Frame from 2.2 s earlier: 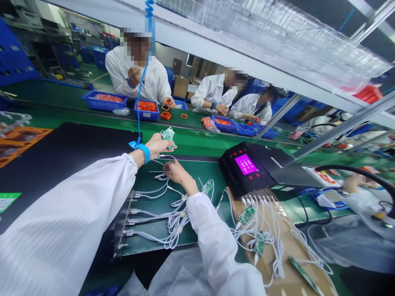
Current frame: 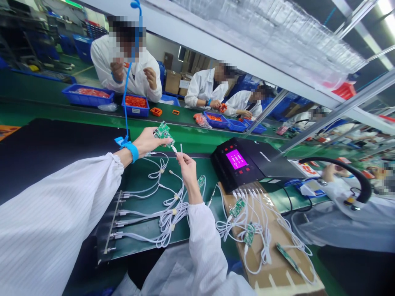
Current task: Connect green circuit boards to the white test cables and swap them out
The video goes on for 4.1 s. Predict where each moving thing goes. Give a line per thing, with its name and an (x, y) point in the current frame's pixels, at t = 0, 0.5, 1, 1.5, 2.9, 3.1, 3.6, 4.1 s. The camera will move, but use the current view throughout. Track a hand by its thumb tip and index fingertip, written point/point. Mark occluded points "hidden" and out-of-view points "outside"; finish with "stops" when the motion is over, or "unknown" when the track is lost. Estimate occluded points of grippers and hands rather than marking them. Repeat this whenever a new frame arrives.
bunch of green circuit boards: (163, 132) (163, 135) (163, 132) (165, 131) (175, 142) stops
white test cable: (183, 187) (180, 192) (181, 190) (177, 187) (165, 167) stops
left hand: (175, 141)/(167, 140) (179, 146)/(166, 143) (177, 141)/(168, 139) (175, 136)/(167, 135) (180, 147)/(177, 147) (179, 146)/(177, 146) (179, 148)/(176, 147) (182, 149)/(177, 149)
right hand: (178, 153)/(174, 154) (175, 154)/(172, 155) (178, 150)/(175, 151) (183, 150)/(178, 150) (183, 151)/(180, 149) stops

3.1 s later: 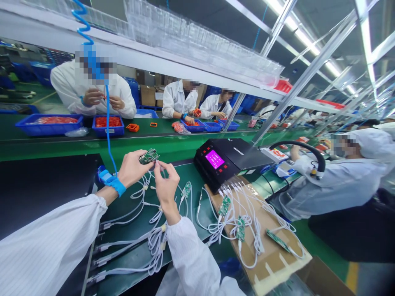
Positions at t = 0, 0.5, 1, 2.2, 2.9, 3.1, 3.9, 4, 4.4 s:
bunch of green circuit boards: (149, 156) (149, 158) (149, 157) (152, 161) (152, 161) (153, 160) (130, 146) (127, 146) (131, 150)
white test cable: (145, 184) (147, 185) (144, 185) (151, 185) (151, 185) (151, 185) (139, 194) (136, 197) (138, 193)
left hand: (154, 161)/(153, 161) (154, 162)/(153, 161) (158, 162)/(154, 163) (158, 165)/(151, 169) (159, 166)/(153, 168) (161, 165)/(153, 168) (149, 148)/(142, 150) (147, 147)/(140, 150) (147, 156)/(144, 156)
right hand: (158, 164)/(155, 162) (159, 162)/(155, 161) (160, 163)/(158, 162) (161, 165)/(157, 166) (162, 164)/(158, 165) (163, 163)/(159, 163) (136, 160)/(137, 158) (129, 167)/(127, 165) (119, 193)/(111, 192)

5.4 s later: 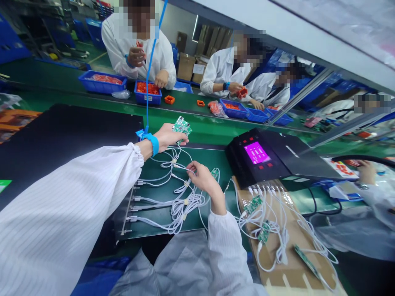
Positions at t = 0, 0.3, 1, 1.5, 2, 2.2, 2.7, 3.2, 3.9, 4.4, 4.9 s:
bunch of green circuit boards: (181, 127) (183, 129) (191, 143) (192, 141) (192, 143) (192, 142) (190, 143) (190, 143) (190, 145) (191, 145) (191, 140)
white test cable: (185, 184) (186, 183) (194, 192) stops
left hand: (189, 138)/(188, 136) (194, 142)/(187, 138) (202, 151)/(194, 149) (204, 148)/(196, 146) (203, 150)/(195, 148) (202, 150)/(195, 149) (202, 150)/(195, 149) (201, 154)/(195, 149) (200, 156)/(193, 152) (201, 155)/(195, 152) (202, 144)/(194, 143)
right hand: (189, 171)/(185, 170) (191, 169)/(190, 169) (197, 173)/(192, 174) (203, 172)/(195, 175) (202, 172)/(197, 172) (202, 173)/(199, 171) (201, 174)/(198, 172) (200, 174)/(197, 171) (199, 175)/(196, 172) (199, 175)/(196, 173) (202, 176)/(196, 176)

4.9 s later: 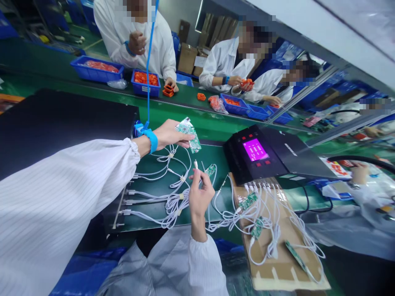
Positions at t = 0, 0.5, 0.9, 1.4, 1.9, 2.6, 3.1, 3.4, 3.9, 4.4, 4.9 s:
bunch of green circuit boards: (189, 133) (192, 134) (192, 135) (190, 137) (189, 135) (190, 131) (191, 133) (193, 134) (198, 144) stops
white test cable: (189, 190) (191, 188) (190, 189) (188, 189) (190, 187) (191, 184) (192, 183) (190, 180) (195, 185) (200, 185) (200, 184)
left hand: (200, 138)/(191, 137) (204, 142)/(195, 141) (203, 143)/(194, 142) (198, 146)/(193, 145) (199, 143)/(192, 143) (198, 143)/(189, 138) (199, 142)/(188, 142) (196, 141)/(186, 140) (203, 154)/(195, 150) (209, 156)/(199, 153) (209, 155)/(194, 155)
right hand: (198, 171)/(192, 171) (201, 168)/(192, 170) (201, 167)/(191, 170) (196, 167)/(188, 169) (201, 164)/(193, 167) (206, 178)/(205, 177) (210, 177)/(207, 175) (209, 176)/(208, 174) (205, 165)/(208, 157) (209, 162)/(207, 157) (209, 158)/(206, 155)

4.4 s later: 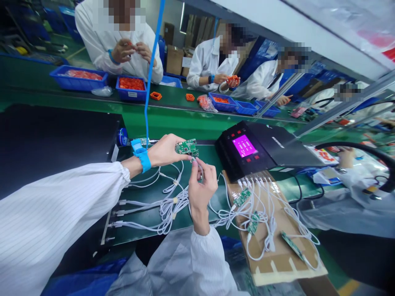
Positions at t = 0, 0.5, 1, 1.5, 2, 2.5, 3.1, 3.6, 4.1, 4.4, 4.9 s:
bunch of green circuit boards: (187, 148) (188, 147) (189, 149) (189, 149) (187, 147) (184, 146) (174, 134) (179, 142) (183, 151) (187, 152) (187, 152)
white test cable: (186, 189) (186, 189) (185, 189) (182, 189) (180, 190) (176, 193) (173, 185) stops
left hand: (196, 158)/(187, 156) (196, 157)/(182, 159) (194, 157)/(185, 161) (191, 156)/(185, 160) (190, 155)/(187, 157) (188, 157)/(181, 159) (180, 137)/(176, 145) (182, 142)/(180, 148) (189, 154)/(184, 148) (193, 154)/(188, 150) (194, 156)/(188, 149)
right hand: (197, 164)/(195, 159) (196, 160)/(194, 157) (197, 158)/(196, 156) (193, 157)/(192, 155) (192, 157)/(190, 156) (190, 156)/(188, 155) (173, 162)/(172, 156) (173, 180)/(170, 181) (188, 183)/(185, 180) (189, 179)/(183, 180) (191, 179)/(183, 180)

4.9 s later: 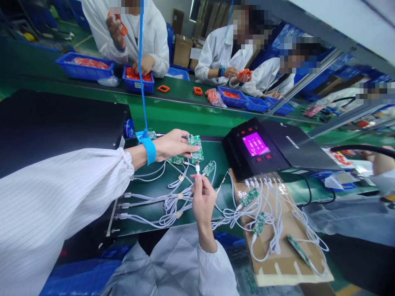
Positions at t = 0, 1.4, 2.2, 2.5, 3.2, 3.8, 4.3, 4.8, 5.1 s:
bunch of green circuit boards: (195, 147) (196, 148) (204, 155) (206, 160) (202, 155) (204, 155) (205, 158) (213, 162) (221, 171)
white test cable: (188, 197) (189, 189) stops
left hand: (203, 152)/(197, 145) (202, 151)/(198, 143) (213, 167)/(205, 154) (216, 173)/(207, 159) (212, 161)/(198, 154) (213, 162)/(198, 154) (210, 178)/(194, 170) (200, 173)/(202, 166) (207, 176)/(202, 170)
right hand: (198, 176)/(189, 176) (211, 175)/(207, 176) (192, 188)/(195, 201) (193, 192)/(197, 198) (188, 198)/(192, 199) (201, 179)/(186, 179) (199, 172)/(192, 179) (205, 174)/(216, 161) (214, 182)/(220, 168)

